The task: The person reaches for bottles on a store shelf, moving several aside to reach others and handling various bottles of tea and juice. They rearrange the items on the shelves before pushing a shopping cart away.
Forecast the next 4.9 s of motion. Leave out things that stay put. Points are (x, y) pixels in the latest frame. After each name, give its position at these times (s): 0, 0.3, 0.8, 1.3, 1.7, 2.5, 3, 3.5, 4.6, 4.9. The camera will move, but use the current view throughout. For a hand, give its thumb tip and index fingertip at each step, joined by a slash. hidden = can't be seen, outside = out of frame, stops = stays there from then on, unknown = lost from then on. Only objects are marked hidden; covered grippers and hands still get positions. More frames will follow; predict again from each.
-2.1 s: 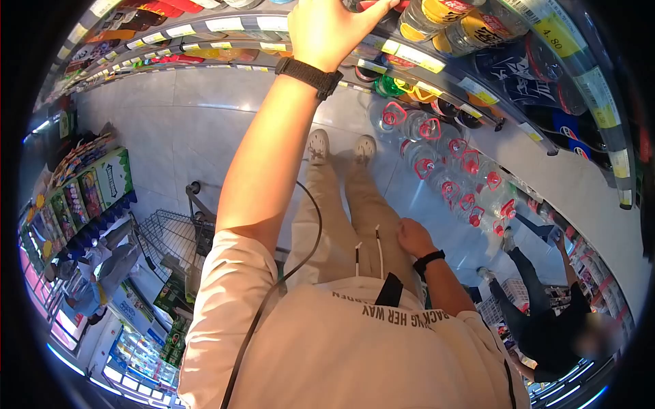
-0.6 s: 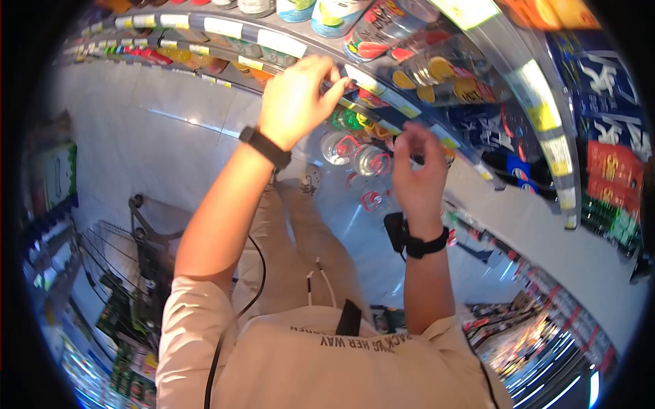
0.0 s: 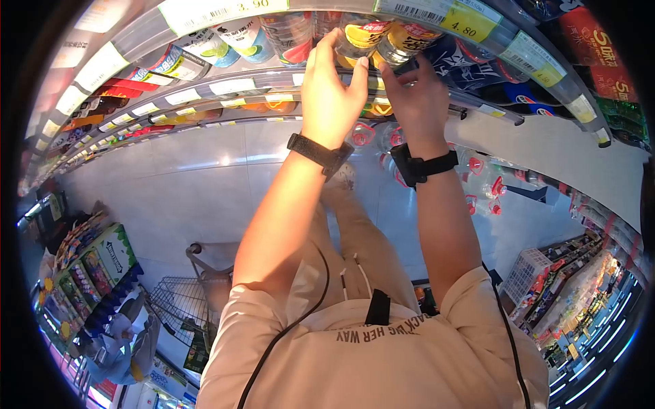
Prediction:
clear bottle with yellow lemon label: (360, 37) (367, 37) (372, 38) (376, 38) (375, 42) (373, 49) stops
clear bottle with pink grapefruit label: (290, 37) (290, 37) (290, 37) (290, 37) (290, 24) (273, 29) (278, 31) (281, 34) (274, 39) (273, 37)
left hand: (363, 61)/(337, 32) (368, 58)/(341, 33) (373, 57)/(347, 32) (369, 59)/(347, 31) (316, 50)/(285, 43) (307, 28)/(257, 10) (300, 31)/(249, 26) (298, 38)/(252, 34) (301, 42)/(254, 20) (290, 48)/(264, 39)
right hand: (384, 68)/(412, 55) (388, 65)/(415, 56) (389, 73)/(419, 56) (395, 79)/(409, 68) (322, 30)/(339, 11) outside (356, 17)/(354, 6) (364, 8)/(355, 3) (344, 32)/(365, 44) (351, 38)/(365, 43)

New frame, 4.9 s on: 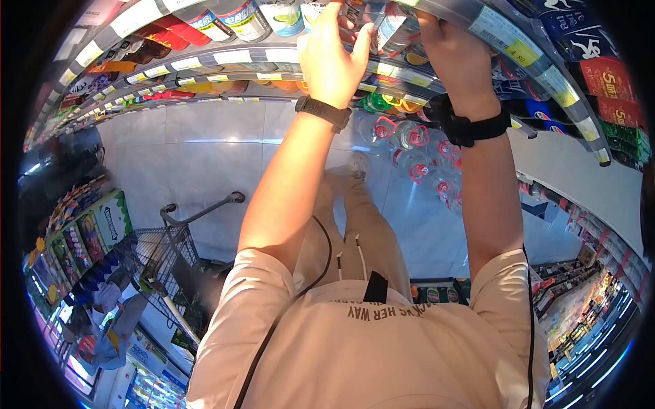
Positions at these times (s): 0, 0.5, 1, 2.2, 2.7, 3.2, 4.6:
clear bottle with yellow lemon label: (420, 50) (420, 50) (420, 50) (450, 54) hidden hidden (416, 54)
clear bottle with yellow lemon label: (471, 52) (471, 52) (471, 52) (488, 73) (466, 63) (472, 65) hidden
left hand: (369, 32)/(346, 18) (367, 43)/(343, 14) (406, 110)/(394, 113) (483, 63)/(486, 36) (449, 31)/(439, 23) (450, 35)/(448, 32) (369, 13)/outside
right hand: (420, 38)/(428, 45) (396, 30)/(427, 19) (441, 92)/(460, 75) (491, 59)/(505, 51) (490, 39)/(486, 33) (497, 45)/(497, 38) (424, 32)/(430, 30)

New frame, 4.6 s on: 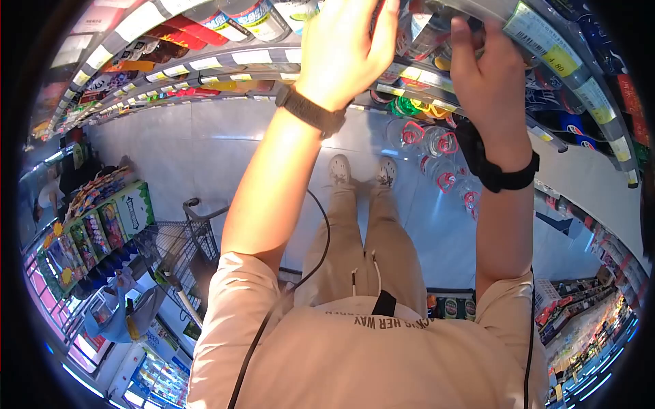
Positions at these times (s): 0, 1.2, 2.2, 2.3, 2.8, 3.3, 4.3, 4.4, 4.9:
white bottle with lime label: (341, 13) (341, 13) (333, 13) (331, 16) (338, 17) (337, 17) (316, 14) (316, 14) hidden
white bottle with lime label: (300, 12) (300, 12) (307, 19) (308, 19) (308, 18) (295, 19) (280, 15) (280, 15) hidden
left hand: (391, 10)/outside (256, 141)/(250, 130) outside outside (286, 2)/outside outside (254, 49)/(243, 1) (265, 102)/(267, 66) (183, 55)/(169, 37)
right hand: (453, 32)/(459, 30) (317, 21)/outside outside outside (358, 15)/(357, 11) (366, 23)/(363, 17) (303, 70)/(331, 11) (288, 100)/(311, 44) (235, 18)/outside

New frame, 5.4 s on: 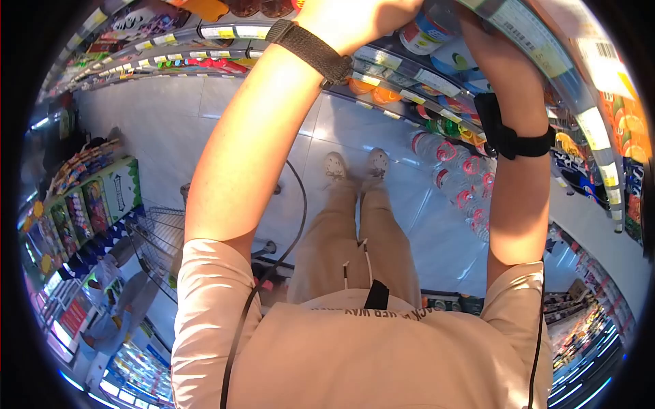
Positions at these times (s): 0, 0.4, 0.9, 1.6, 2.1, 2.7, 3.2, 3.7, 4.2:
red herbal tea bottle: outside outside outside outside outside outside (341, 1) outside outside
red herbal tea bottle: outside outside outside outside outside outside (308, 3) (305, 4) outside
left hand: outside outside outside (331, 99)/(329, 90) (261, 2)/outside outside outside outside outside
right hand: (471, 23)/outside (483, 67)/(464, 39) (484, 63)/(465, 47) (367, 159)/(381, 115) (341, 17)/outside outside outside outside outside

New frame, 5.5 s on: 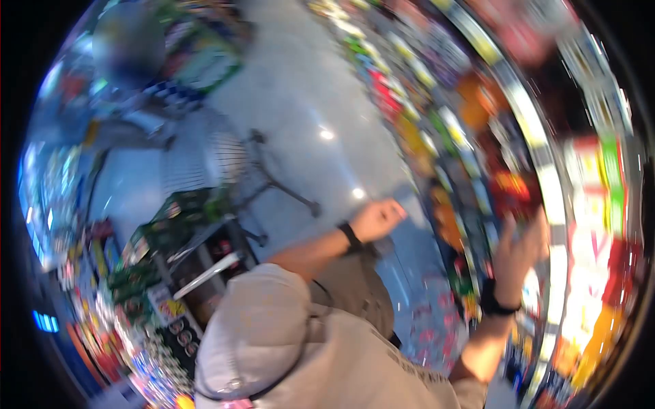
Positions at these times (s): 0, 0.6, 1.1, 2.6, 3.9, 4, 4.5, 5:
orange juice bottle: (476, 100) (476, 100) (476, 100) (476, 100) (476, 100) (476, 100) (476, 100) (495, 97)
left hand: (401, 212)/(397, 218) (281, 170)/(294, 175) (382, 140)/(384, 140) (522, 135)/(525, 126) (514, 129)/(522, 121) (514, 129)/(522, 121) (458, 165)/(467, 154) (491, 108)/(489, 78)
right hand: (511, 217)/(540, 207) (480, 258)/(526, 233) (488, 207)/(531, 185) (532, 158)/(545, 154) (530, 156)/(541, 146) (525, 152)/(536, 149) (444, 199)/(486, 186) (393, 260)/(404, 245)

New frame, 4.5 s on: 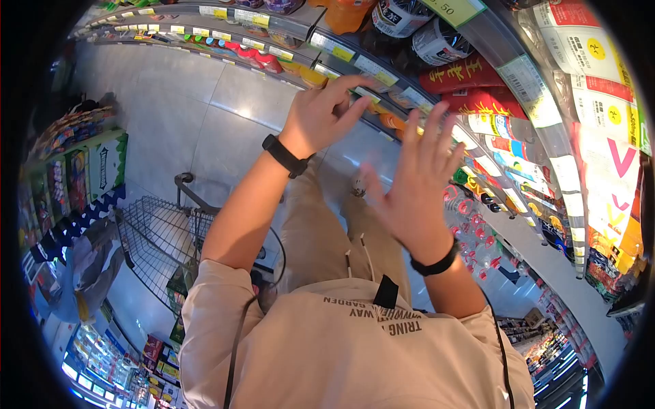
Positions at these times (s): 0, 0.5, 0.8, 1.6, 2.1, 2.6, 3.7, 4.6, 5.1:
orange juice bottle: (348, 12) outside outside outside outside outside outside outside hidden
metal shopping cart: (164, 245) (164, 245) (164, 245) (164, 245) (164, 245) (164, 245) (183, 269) (162, 246) (151, 239)
left hand: (363, 100)/(366, 79) (358, 1)/outside outside (206, 55)/(203, 72) (174, 171)/(183, 178) (241, 166)/(240, 173) (251, 334)/(237, 335) (194, 305)/(193, 309) (180, 300)/(177, 299)
right hand: (371, 164)/(418, 113) (369, 220)/(370, 198) (378, 230)/(381, 213) (329, 118)/(330, 118) (207, 187)/(217, 180) (273, 258)/(268, 246) outside (214, 378)/(217, 365) (280, 376)/(276, 348)

